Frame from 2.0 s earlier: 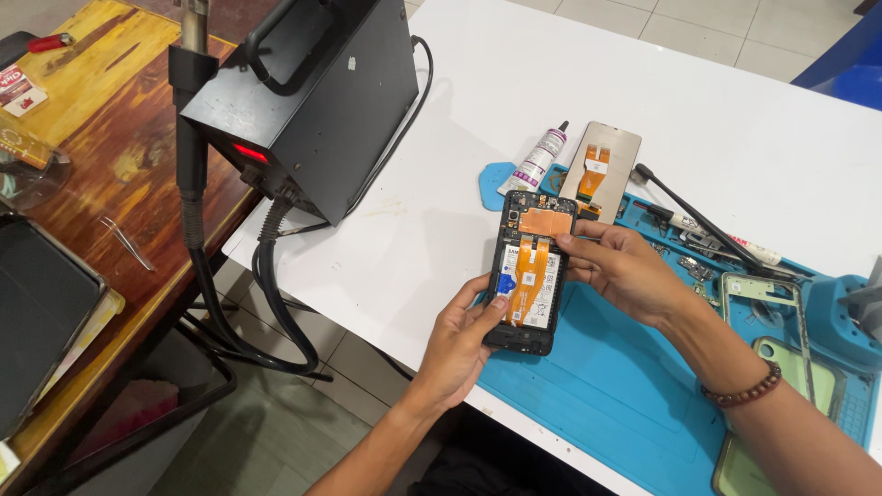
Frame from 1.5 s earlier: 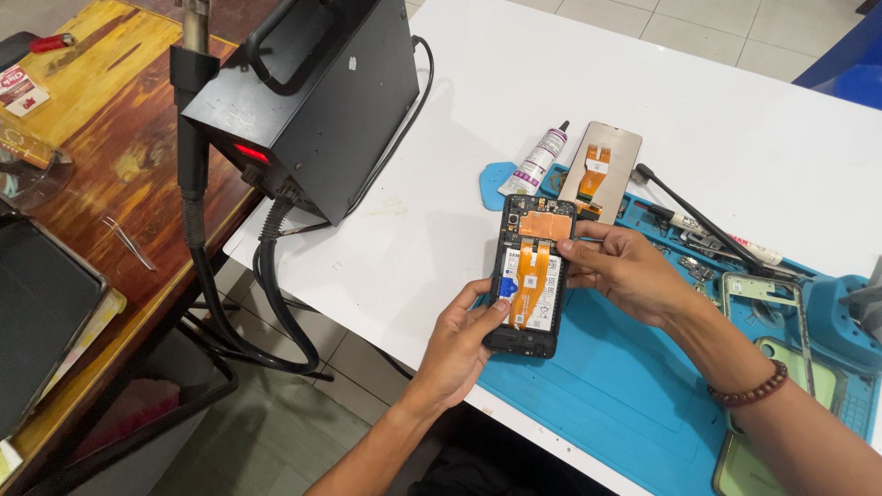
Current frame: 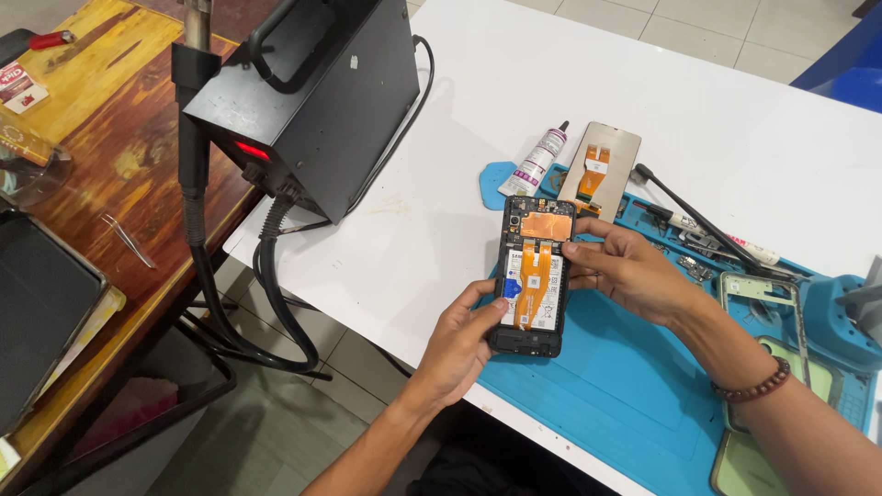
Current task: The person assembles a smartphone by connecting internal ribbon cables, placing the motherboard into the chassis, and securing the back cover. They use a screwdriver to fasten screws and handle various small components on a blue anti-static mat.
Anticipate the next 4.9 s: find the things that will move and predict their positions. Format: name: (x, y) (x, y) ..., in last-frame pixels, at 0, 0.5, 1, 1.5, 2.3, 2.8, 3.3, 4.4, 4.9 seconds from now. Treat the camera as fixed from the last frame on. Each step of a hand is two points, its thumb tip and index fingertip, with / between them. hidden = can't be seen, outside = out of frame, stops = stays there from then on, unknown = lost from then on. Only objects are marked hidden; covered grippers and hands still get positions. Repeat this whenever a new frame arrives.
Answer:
black smartphone body with exposed battery: (533, 277) (536, 281) (544, 297) (545, 297) (561, 290) (603, 306) (647, 330) (634, 344) (674, 330)
left hand: (501, 303)/(516, 291) (508, 307)/(519, 301) (529, 333)/(534, 304) (505, 321)/(524, 313) (512, 305)/(523, 299) (545, 312)/(550, 293) (615, 365)/(614, 257) (602, 378)/(640, 297) (636, 337)/(640, 292)
right hand: (572, 245)/(555, 241) (561, 260)/(552, 239) (564, 243)/(550, 240) (574, 243)/(555, 242) (625, 277)/(613, 260) (667, 330)/(657, 300) (719, 363)/(705, 324) (685, 413)/(714, 316) (753, 349)/(753, 316)

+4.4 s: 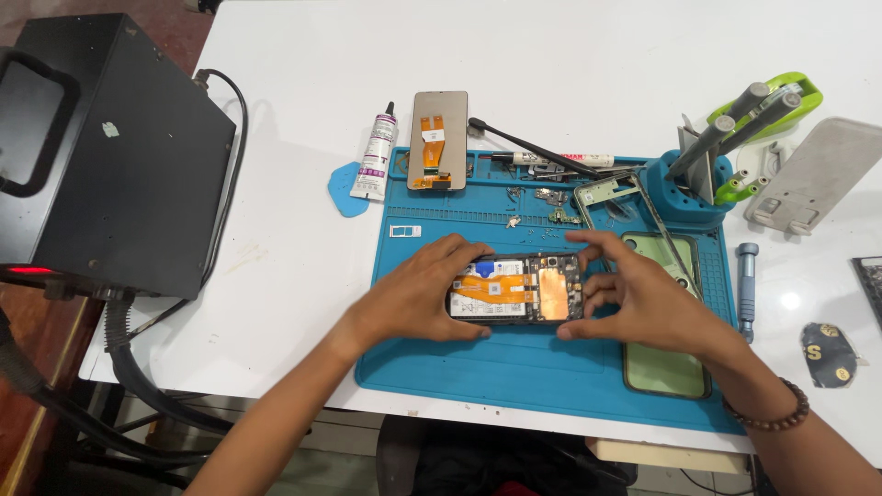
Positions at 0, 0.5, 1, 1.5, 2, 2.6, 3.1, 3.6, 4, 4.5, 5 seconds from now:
black smartphone body with exposed battery: (513, 288) (540, 261) (525, 275) (515, 281) (515, 295) (508, 296) stops
light green phone midframe: (631, 237) (631, 237) (631, 237) (631, 237) (631, 237) (631, 237) (631, 237) (631, 237) (631, 237) (622, 232) (604, 254)
blue-grey precision screwdriver: (747, 291) (747, 291) (747, 291) (747, 291) (747, 291) (747, 291) (747, 291) (773, 277) (766, 235) (473, 192) (426, 204)
left hand: (483, 338)/(488, 250) (485, 293)/(487, 244) (451, 288)/(452, 266) (447, 286)/(440, 252) (449, 293)/(431, 246) (449, 300)/(430, 251) (473, 297)/(464, 261) (777, 266)/(763, 252) (768, 254)/(751, 223) (478, 186)/(452, 131) (423, 222)/(421, 207)
right hand: (557, 337)/(557, 238) (592, 254)/(590, 223) (584, 271)/(596, 276) (564, 290)/(598, 238) (569, 304)/(607, 257) (584, 306)/(610, 265) (724, 285)/(729, 278) (756, 299)/(772, 295) (766, 271)/(772, 253) (592, 253)/(632, 176) (589, 296)/(613, 183)

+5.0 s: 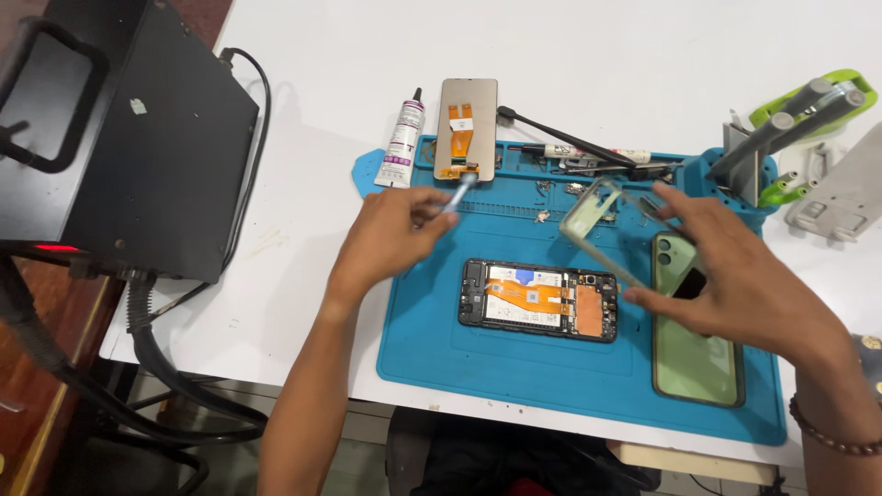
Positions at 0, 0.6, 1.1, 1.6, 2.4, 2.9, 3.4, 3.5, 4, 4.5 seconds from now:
light green phone midframe: (637, 255) (518, 292) (523, 297) (527, 301) (546, 303) (552, 300) stops
blue-grey precision screwdriver: (455, 198) (369, 237) (379, 252) stops
left hand: (451, 217)/(448, 201) (371, 252)/(361, 244) (460, 340)/(458, 249) (456, 341)/(463, 259) (472, 340)/(483, 253) (510, 348)/(542, 264) (522, 339)/(543, 264) (521, 338)/(541, 267) (524, 339)/(540, 260) (521, 334)/(536, 260)
right hand: (624, 302)/(657, 183) (520, 348)/(502, 236) (529, 356)/(510, 245) (532, 355)/(518, 254) (614, 359)/(594, 263) (617, 358)/(597, 266) (615, 356)/(596, 268) (617, 357)/(597, 268) (618, 352)/(598, 263) (617, 352)/(601, 261)

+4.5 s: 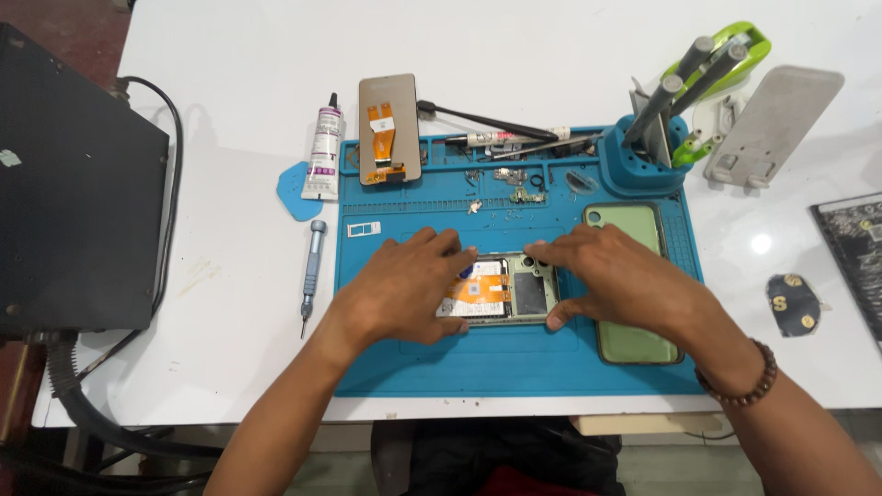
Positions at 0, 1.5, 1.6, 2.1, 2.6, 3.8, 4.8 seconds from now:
black smartphone body with exposed battery: (485, 289) (507, 290) (511, 281) (490, 252) (507, 270) (488, 292) (454, 259)
light green phone midframe: (485, 289) (508, 299) (510, 294) (491, 248) (507, 268) (491, 294) (461, 260)
left hand: (459, 332)/(466, 256) (478, 316)/(474, 296) (475, 314)/(473, 292) (480, 268)/(471, 264) (500, 232)/(512, 228) (505, 260)/(498, 246) (468, 238)/(460, 227)
right hand: (551, 334)/(527, 247) (553, 300)/(546, 272) (550, 300)/(548, 266) (554, 187)/(528, 192) (562, 185)/(539, 208) (499, 306)/(513, 322) (485, 336)/(512, 346)

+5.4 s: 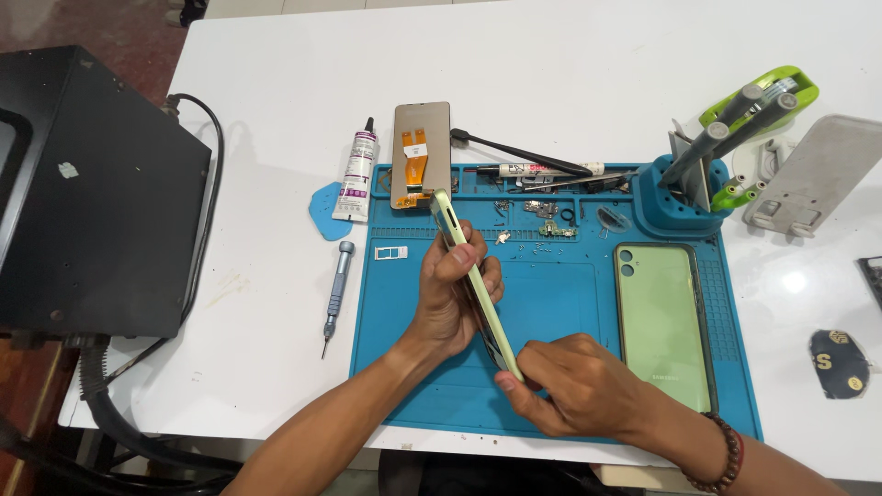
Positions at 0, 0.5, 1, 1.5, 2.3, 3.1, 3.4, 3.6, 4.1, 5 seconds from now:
black smartphone body with exposed battery: (475, 289) (478, 255) (519, 307) (559, 304) (546, 287) (534, 280) (538, 281) (533, 290) (526, 289) (519, 268)
light green phone midframe: (478, 288) (478, 252) (519, 307) (559, 306) (546, 286) (534, 277) (538, 278) (533, 276) (522, 276) (519, 268)
left hand: (469, 249)/(469, 238) (460, 224)/(463, 212) (500, 264)/(521, 284) (528, 342)/(523, 283) (522, 308)/(514, 275) (517, 304)/(525, 260) (514, 305)/(527, 270) (514, 304)/(524, 269) (509, 311)/(511, 247) (503, 282)/(498, 232)
right hand: (501, 380)/(534, 388) (521, 336)/(567, 292) (552, 347)/(542, 338) (557, 321)/(572, 291) (547, 304)/(555, 274) (555, 290)/(553, 258) (551, 298)/(549, 271) (547, 298)/(543, 265) (552, 286)/(549, 264) (558, 275)/(558, 247)

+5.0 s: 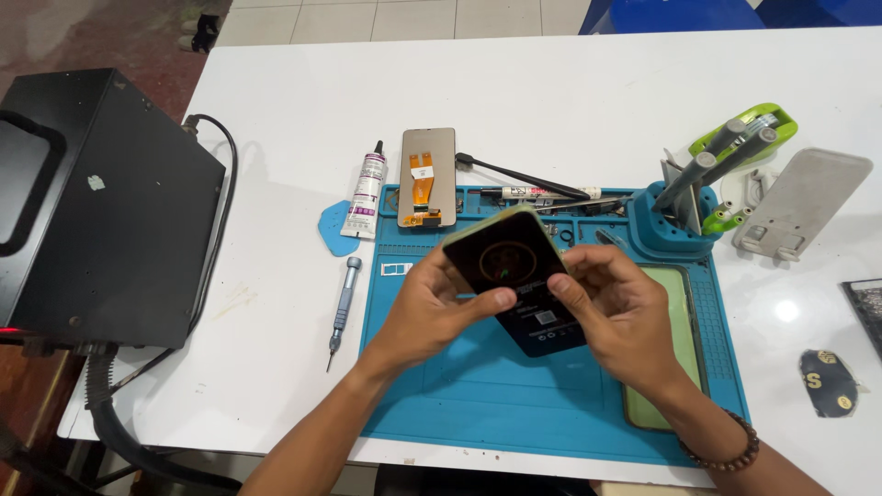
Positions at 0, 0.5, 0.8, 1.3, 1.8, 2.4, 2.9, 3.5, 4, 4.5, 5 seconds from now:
black smartphone body with exposed battery: (521, 280) (530, 294) (531, 306) (543, 300) (543, 308) (535, 305) (536, 306) (537, 305) (549, 288) (569, 262) (565, 258)
light green phone midframe: (521, 280) (530, 294) (531, 306) (543, 300) (543, 308) (535, 305) (536, 306) (537, 305) (549, 288) (569, 262) (565, 258)
left hand: (506, 292)/(502, 245) (512, 290)/(512, 253) (497, 288)/(507, 256) (489, 300)/(499, 232) (491, 281)/(490, 232) (500, 282)/(497, 248) (484, 269)/(496, 246) (476, 276)/(494, 246) (502, 291)/(502, 243) (533, 325)/(528, 262) (526, 324)/(530, 268)
right hand: (558, 287)/(558, 261) (583, 270)/(510, 291) (577, 275)/(499, 298) (581, 261)/(506, 283) (578, 264)/(503, 287) (575, 269)/(500, 291) (577, 272)/(499, 292) (582, 275)/(501, 291) (600, 262)/(517, 281) (620, 253)/(551, 243) (619, 257)/(565, 232)

